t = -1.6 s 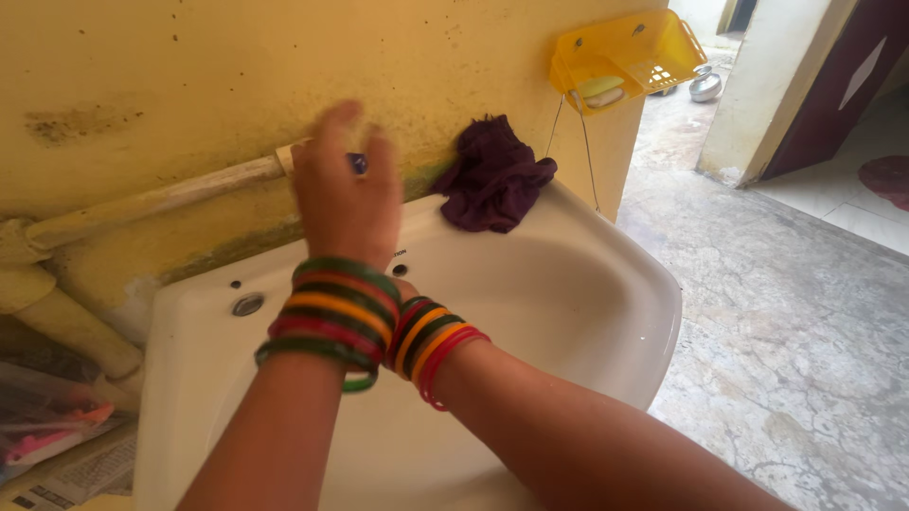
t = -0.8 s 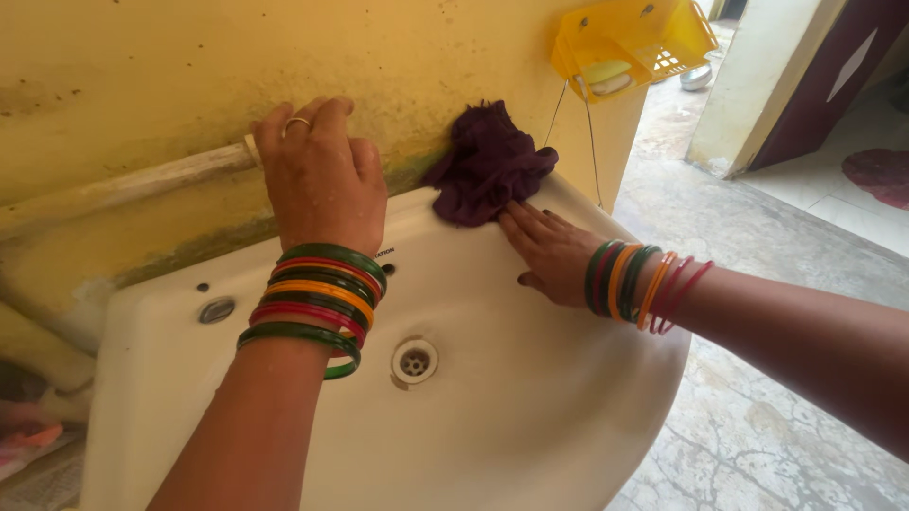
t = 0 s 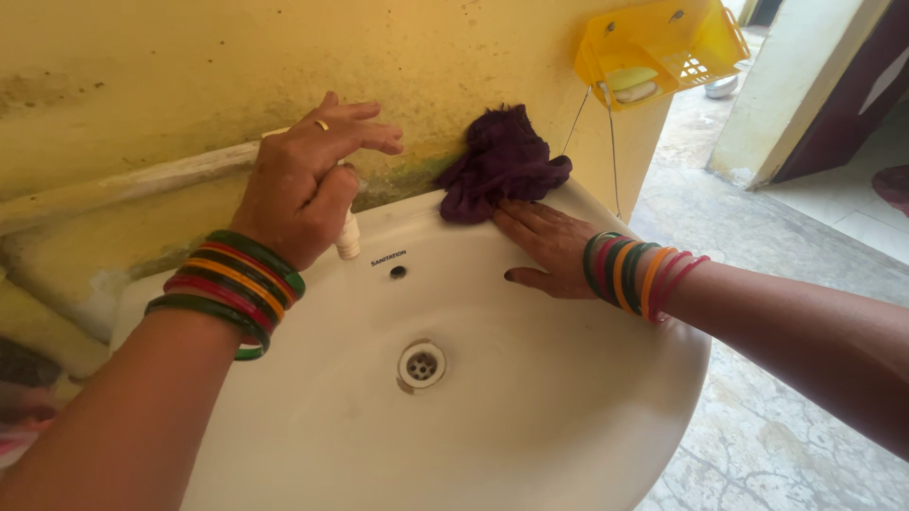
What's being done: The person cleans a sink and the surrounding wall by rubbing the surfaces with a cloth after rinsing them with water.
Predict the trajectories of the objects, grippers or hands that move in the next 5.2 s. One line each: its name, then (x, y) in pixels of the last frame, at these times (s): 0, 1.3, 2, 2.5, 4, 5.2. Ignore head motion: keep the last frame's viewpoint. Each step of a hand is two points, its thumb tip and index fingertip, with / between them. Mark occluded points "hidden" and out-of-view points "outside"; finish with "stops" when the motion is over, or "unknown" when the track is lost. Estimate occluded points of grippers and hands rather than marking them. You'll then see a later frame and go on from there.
left hand: (338, 172)/(389, 151) (378, 293)/(383, 266) (412, 414)/(389, 348) (579, 373)/(554, 324) (380, 283)/(391, 278) (316, 157)/(317, 138)
right hand: (510, 277)/(495, 209) (347, 415)/(392, 333) (530, 448)/(520, 435) (546, 280)/(526, 241) (416, 283)/(400, 281) (470, 189)/(463, 173)

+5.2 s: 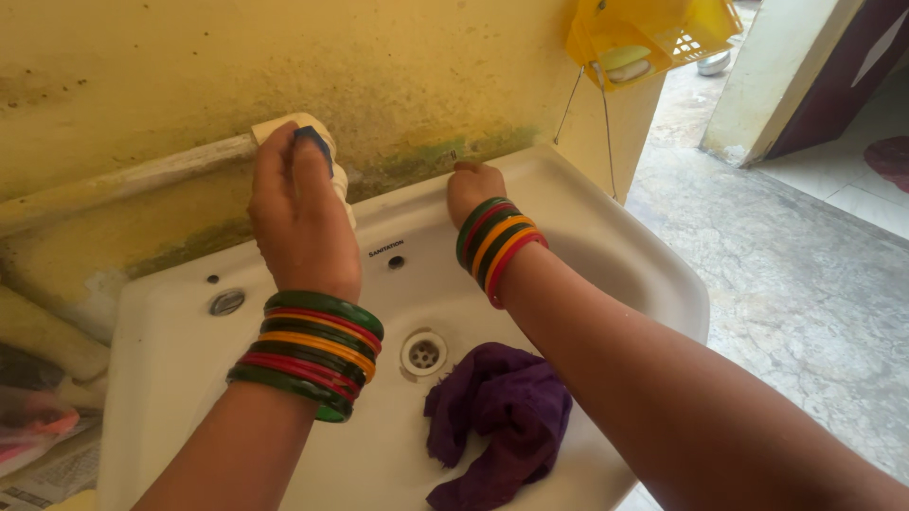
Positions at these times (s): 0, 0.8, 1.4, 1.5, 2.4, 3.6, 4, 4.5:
blue tap handle: (314, 146) (348, 136) (318, 144) stops
left hand: (297, 142)/(299, 123) (362, 144)/(306, 168) (276, 228)/(254, 208) (301, 286)/(275, 233) (315, 315)/(314, 245) (311, 285)/(294, 228) stops
right hand: (458, 175)/(451, 159) (419, 253)/(450, 184) (510, 269)/(517, 197) (529, 276)/(538, 196) (514, 413)/(472, 348) (338, 314)/(313, 253) (430, 341)/(421, 321) (545, 272)/(530, 199)

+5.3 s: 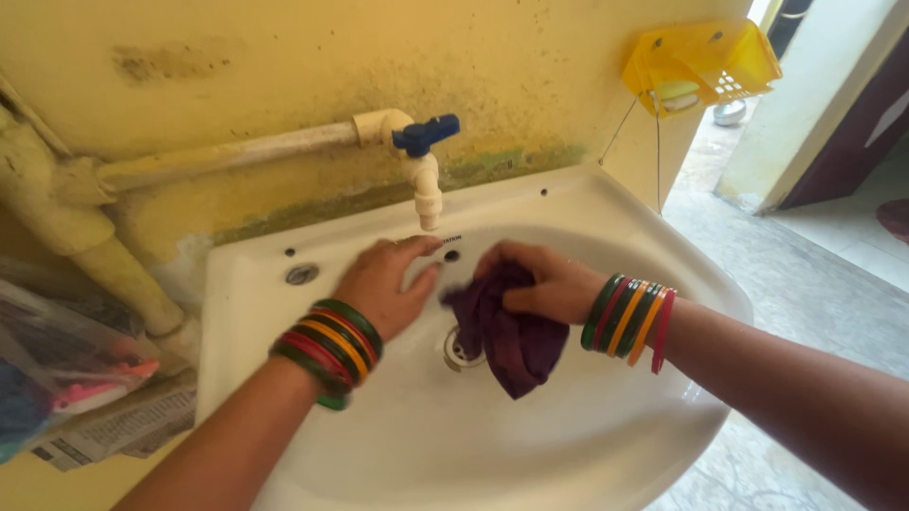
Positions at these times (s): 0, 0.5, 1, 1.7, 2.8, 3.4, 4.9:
purple cloth: (508, 329) (511, 378) (497, 358) (493, 356) (456, 338) (460, 341) (457, 327)
blue tap handle: (426, 135) (443, 128) (461, 120) (443, 149) stops
left hand: (425, 272)/(430, 255) (531, 132)/(520, 132) (476, 127)/(452, 126) (488, 118)/(448, 169) (425, 248)/(437, 260) (438, 367)/(424, 338) (427, 271)/(463, 282)
right hand: (508, 311)/(478, 292) (486, 344)/(456, 324) (485, 322)/(472, 297) (469, 306)/(455, 298) (478, 343)/(447, 327) (491, 317)/(482, 303) (458, 301)/(435, 294)

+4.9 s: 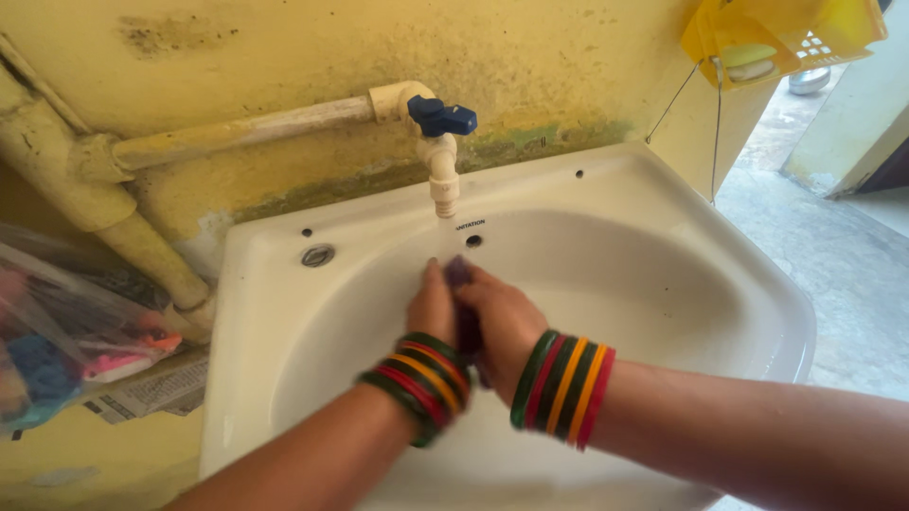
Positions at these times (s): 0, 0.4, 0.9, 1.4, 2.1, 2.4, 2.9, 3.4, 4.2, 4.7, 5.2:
blue tap handle: (442, 118) (442, 118) (442, 118) (442, 118) (442, 118) (442, 118) hidden hidden hidden (435, 130) (474, 111)
left hand: (431, 251)/(471, 262) (436, 268)/(467, 278) (425, 242)/(450, 256) (471, 274)/(473, 268) (396, 251)/(434, 258) (384, 230)/(384, 234) (487, 49)/(486, 60) (508, 100)/(470, 145) (456, 52)/(425, 149) (444, 145)/(451, 119) (479, 142)/(436, 115)
right hand: (462, 284)/(440, 276) (455, 269)/(430, 268) (462, 251)/(427, 261) (472, 255)/(435, 258) (482, 251)/(430, 275) (460, 243)/(427, 270) (451, 253)/(430, 277) (453, 258)/(430, 280) stops

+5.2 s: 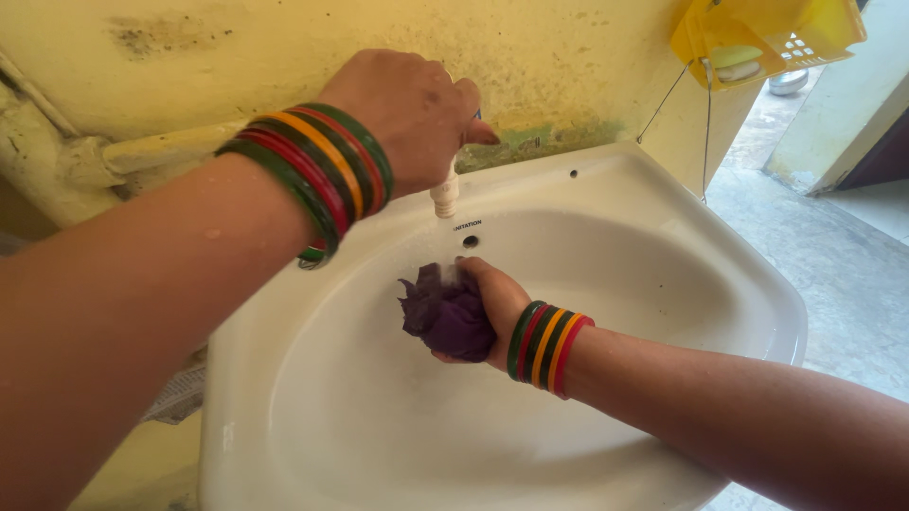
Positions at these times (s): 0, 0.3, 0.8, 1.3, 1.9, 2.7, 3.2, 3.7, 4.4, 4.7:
purple cloth: (449, 314) (449, 313) (477, 306) (481, 292) (516, 307) (482, 305) (462, 304) hidden hidden hidden
blue tap handle: (476, 116) (464, 116) (440, 115) stops
left hand: (482, 146)/(438, 121) (476, 116)/(453, 95) (459, 151)/(418, 110) (474, 288)/(461, 232) (468, 385)/(519, 251) (461, 320)/(458, 307) (468, 337)/(469, 332) (488, 334)/(472, 318) (499, 298)/(529, 254) (470, 298)/(466, 291)
right hand: (460, 260)/(427, 287) (460, 261)/(429, 285) (465, 257)/(447, 285) (471, 236)/(444, 253) (487, 331)/(494, 327) (473, 349)/(483, 332) (467, 317)/(471, 293) (468, 295)/(448, 275) (504, 348)/(528, 328) (487, 348)/(508, 330)

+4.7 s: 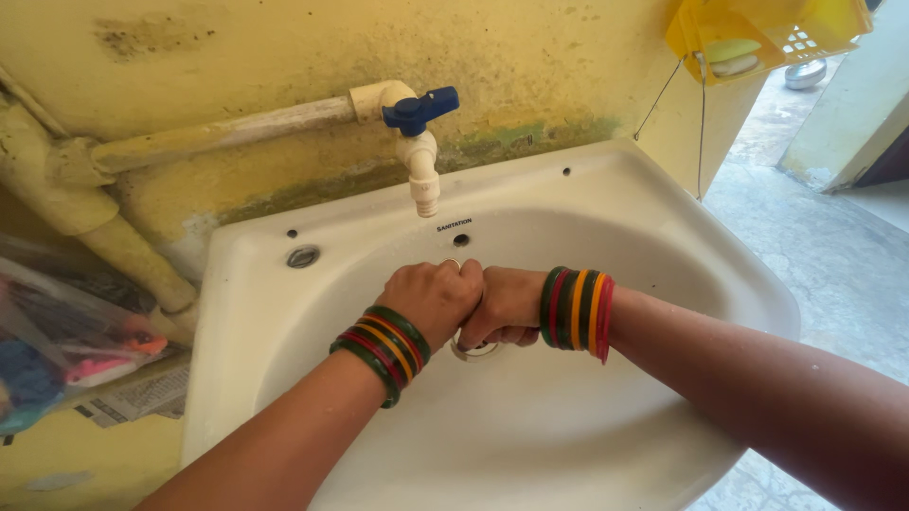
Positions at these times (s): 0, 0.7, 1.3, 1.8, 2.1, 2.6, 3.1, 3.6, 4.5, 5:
purple cloth: hidden (455, 298) (463, 280) (453, 250) (488, 232) (514, 223) (412, 119) (441, 152) (408, 225) (393, 213)
left hand: (458, 295)/(454, 287) (460, 319)/(457, 317) (470, 312)/(461, 280) (439, 242)/(428, 241) (449, 247)/(451, 243) (390, 198)/(431, 198) (424, 219)/(439, 205) (376, 238)/(406, 217) (320, 207)/(339, 178) (335, 217)/(347, 170)
right hand: (471, 345)/(491, 327) (462, 312)/(464, 281) (473, 280)/(471, 233) (487, 242)/(466, 207) (533, 173)/(529, 163) (525, 167)/(514, 181) (396, 144)/(396, 59) (407, 182)/(469, 109) (372, 159)/(353, 179) (354, 175)/(374, 178)

